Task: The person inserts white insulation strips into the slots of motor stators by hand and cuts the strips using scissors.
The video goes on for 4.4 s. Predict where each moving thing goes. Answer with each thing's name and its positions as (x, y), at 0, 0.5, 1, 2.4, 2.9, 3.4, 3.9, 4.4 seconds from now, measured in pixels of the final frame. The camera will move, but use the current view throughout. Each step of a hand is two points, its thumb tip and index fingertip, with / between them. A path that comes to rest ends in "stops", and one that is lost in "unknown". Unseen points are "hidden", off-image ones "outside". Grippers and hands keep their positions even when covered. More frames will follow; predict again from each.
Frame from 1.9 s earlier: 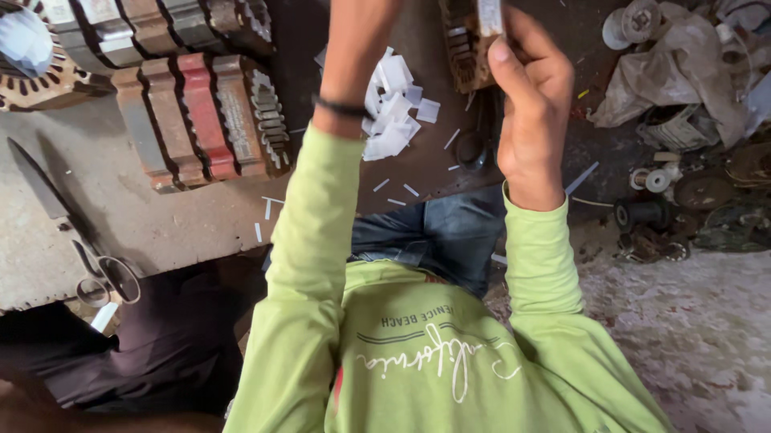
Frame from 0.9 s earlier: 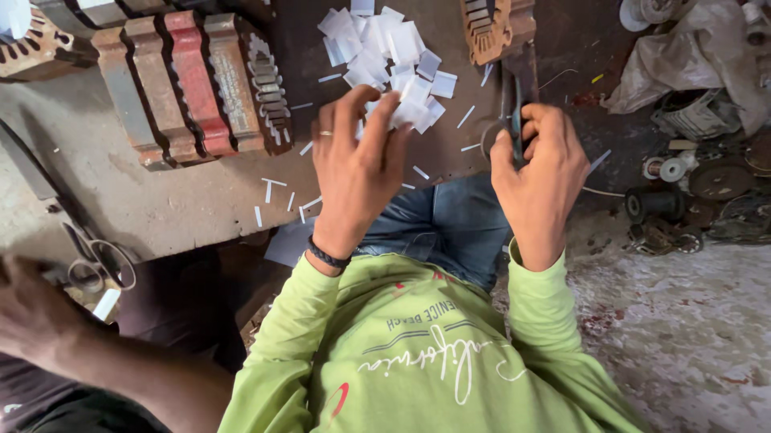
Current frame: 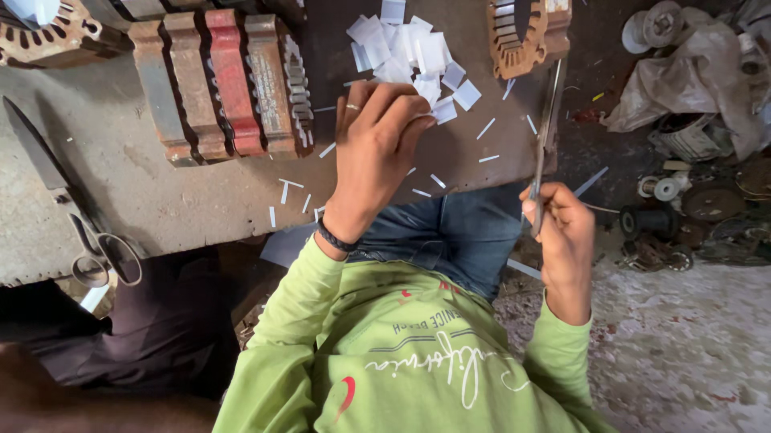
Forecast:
large scissors with dark handles: (543, 150) (550, 148) (477, 200) (440, 185) (443, 187) (430, 192) (430, 191) (437, 182)
white insulation piece: hidden hidden (413, 92) (416, 100) (396, 90) (389, 89) (400, 98) hidden
left hand: (430, 117)/(422, 107) (409, 84)/(402, 65) (399, 90)/(409, 65) (415, 103)/(419, 78) (383, 88)/(394, 70) (382, 93)/(385, 67) (398, 105)/(402, 78) (377, 97)/(377, 71)
right hand: (526, 201)/(524, 198) (505, 210)/(499, 195) (472, 276)/(457, 248) (431, 244)/(442, 250) (436, 249)/(445, 252) (426, 259)/(436, 252) (424, 256)/(433, 249) (428, 233)/(435, 238)

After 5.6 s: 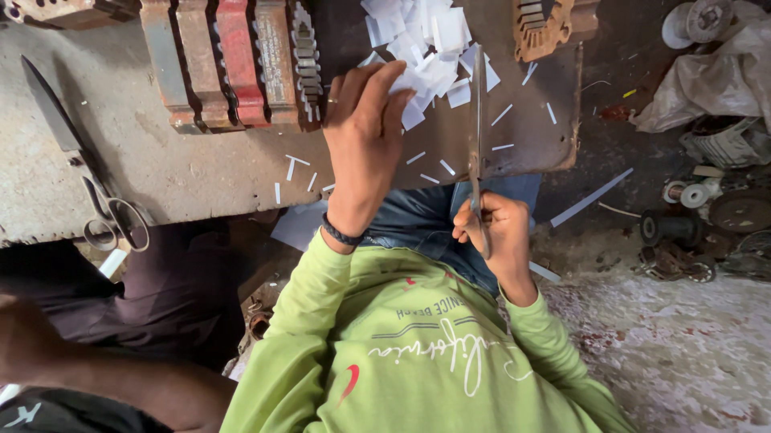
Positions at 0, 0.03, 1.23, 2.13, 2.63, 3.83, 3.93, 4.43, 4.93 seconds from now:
large scissors with dark handles: (475, 164) (475, 164) (454, 84) (460, 56) (420, 56) (429, 188) (428, 190) (436, 197) (442, 192)
white insulation piece: hidden hidden hidden (417, 114) (397, 122) (390, 96) (390, 97) (394, 116) (389, 118)
left hand: (405, 90)/(401, 65) (404, 88)/(400, 63) (397, 128)/(416, 104) (399, 106)/(410, 84) (386, 119)/(386, 107) (380, 101)/(385, 73) (383, 102)/(386, 74) (399, 120)/(401, 91) (380, 116)/(388, 98)
right hand: (450, 207)/(457, 215) (450, 207)/(457, 215) (442, 120)/(484, 111) (439, 94)/(478, 82) (413, 88)/(463, 83) (440, 271)/(440, 258) (437, 270)/(441, 259) (432, 249)/(440, 257) (439, 248)/(445, 251)

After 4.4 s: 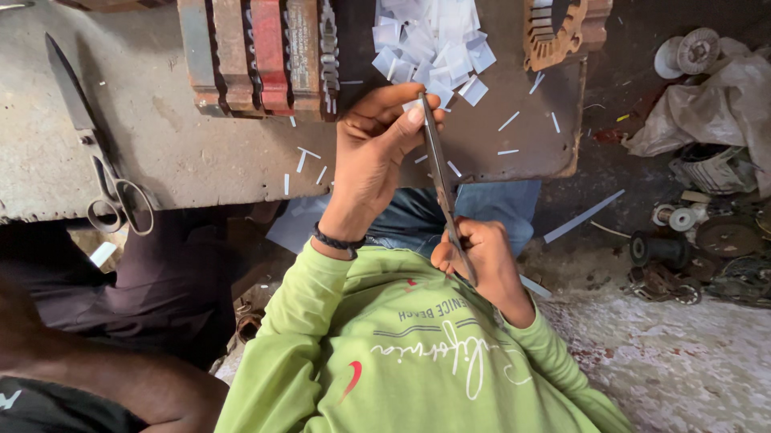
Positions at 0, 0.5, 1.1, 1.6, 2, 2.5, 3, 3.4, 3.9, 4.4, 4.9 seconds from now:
large scissors with dark handles: (443, 195) (449, 191) (439, 196) (443, 197) (478, 185) (479, 184) (463, 193) (460, 196) stops
left hand: (418, 112)/(421, 85) (399, 108)/(407, 92) (400, 111)/(403, 84) (415, 118)/(418, 95) (399, 95)/(407, 60) (445, 112)/(443, 89) (421, 103)/(435, 85) (424, 98)/(431, 72) (442, 109)/(448, 79) (427, 103)/(430, 86) (420, 100)/(427, 70)
right hand: (437, 246)/(444, 254) (443, 246)/(449, 250) (440, 264)/(445, 257) (441, 246)/(444, 252) (462, 231)/(464, 237) (458, 228)/(461, 233) (450, 252)/(458, 248) (448, 258)/(451, 252) (452, 263)/(453, 251) (450, 247)/(453, 254) (451, 263)/(456, 257)

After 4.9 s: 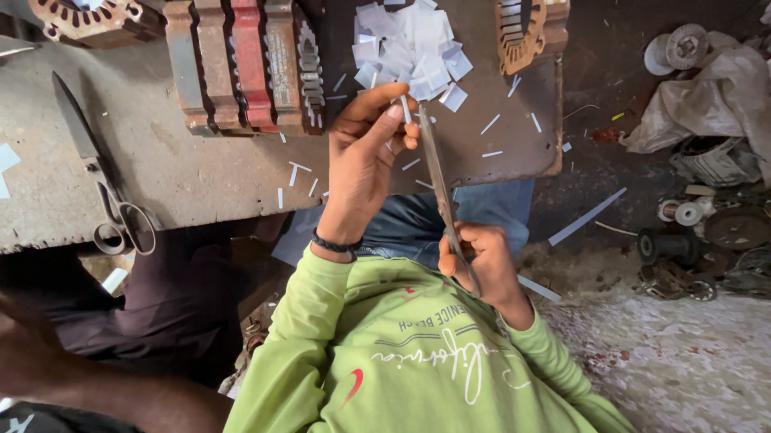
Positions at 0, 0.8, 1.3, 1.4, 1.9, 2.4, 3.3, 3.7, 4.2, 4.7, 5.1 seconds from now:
large scissors with dark handles: (441, 198) (440, 198) (476, 184) (483, 186) (498, 191) (496, 195) (440, 208) (441, 204) (441, 198) (443, 203) (435, 206)
white insulation piece: (405, 109) (414, 113) (388, 66) hidden hidden hidden hidden hidden hidden hidden hidden
white insulation piece: hidden hidden hidden hidden (463, 88) (453, 176) (416, 113) (420, 119) (416, 115) (410, 116) (400, 110)
left hand: (394, 109)/(400, 81) (414, 119)/(417, 94) (370, 112)/(388, 72) (367, 110)/(383, 70) (473, 134)/(468, 90) (443, 209)/(459, 186) (411, 116)/(417, 97) (417, 124)/(423, 97) (414, 118)/(417, 99) (398, 116)/(409, 97) (395, 114)/(400, 92)
right hand: (439, 264)/(447, 259) (432, 250)/(442, 257) (456, 228)/(459, 236) (463, 227)/(466, 234) (471, 225)/(472, 234) (466, 232)/(470, 243) (434, 273)/(438, 262) (428, 263)/(436, 252) (427, 248)/(438, 252) (430, 259)/(443, 255) (428, 268)/(438, 260)

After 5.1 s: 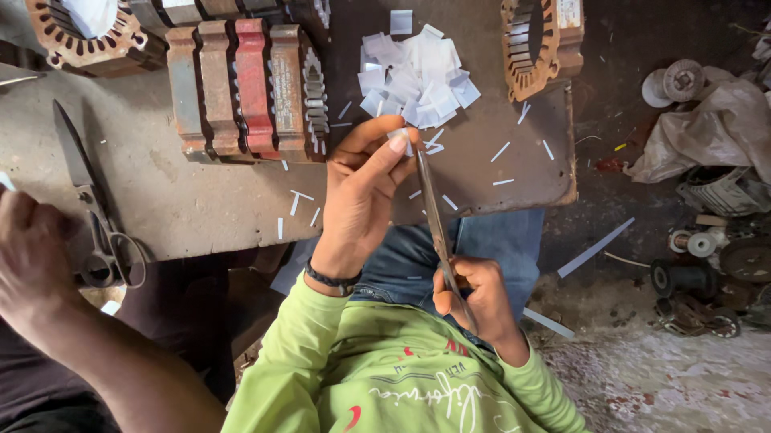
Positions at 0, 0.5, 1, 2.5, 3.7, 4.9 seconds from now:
large scissors with dark handles: (438, 237) (443, 234) (473, 221) (482, 226) (443, 241) (445, 240)
white insulation piece: (400, 140) (418, 152) hidden hidden hidden hidden
white insulation piece: hidden hidden hidden (439, 212) (416, 146) (417, 143)
left hand: (395, 144)/(400, 122) (423, 158)/(428, 132) (390, 133)/(404, 95) (434, 230)/(434, 211) (411, 150)/(415, 129) (401, 147)/(410, 128)
right hand: (432, 304)/(442, 293) (433, 292)/(443, 288) (454, 267)/(459, 274) (459, 265)/(462, 276) (442, 313)/(444, 295) (434, 306)/(445, 295)

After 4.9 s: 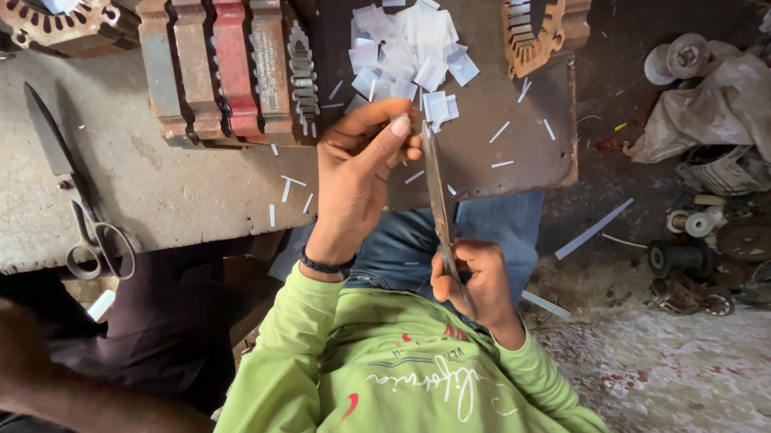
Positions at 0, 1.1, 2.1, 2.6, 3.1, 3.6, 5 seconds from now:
large scissors with dark handles: (441, 223) (459, 206) (474, 204) (451, 217) (441, 220) (447, 219) (449, 222)
white insulation piece: hidden hidden hidden (420, 118) (415, 116) (426, 135) (431, 135)
left hand: (395, 124)/(405, 104) (368, 123)/(377, 83) (412, 131)/(428, 80) (408, 117)/(421, 98) (411, 121)/(417, 95) (426, 133)/(430, 110) (429, 137)/(434, 109)
right hand: (430, 290)/(442, 278) (444, 252)/(446, 261) (451, 248)/(455, 258) (443, 284)/(445, 269) (436, 293)/(441, 272) (429, 266)/(446, 273) (441, 290)/(445, 273)

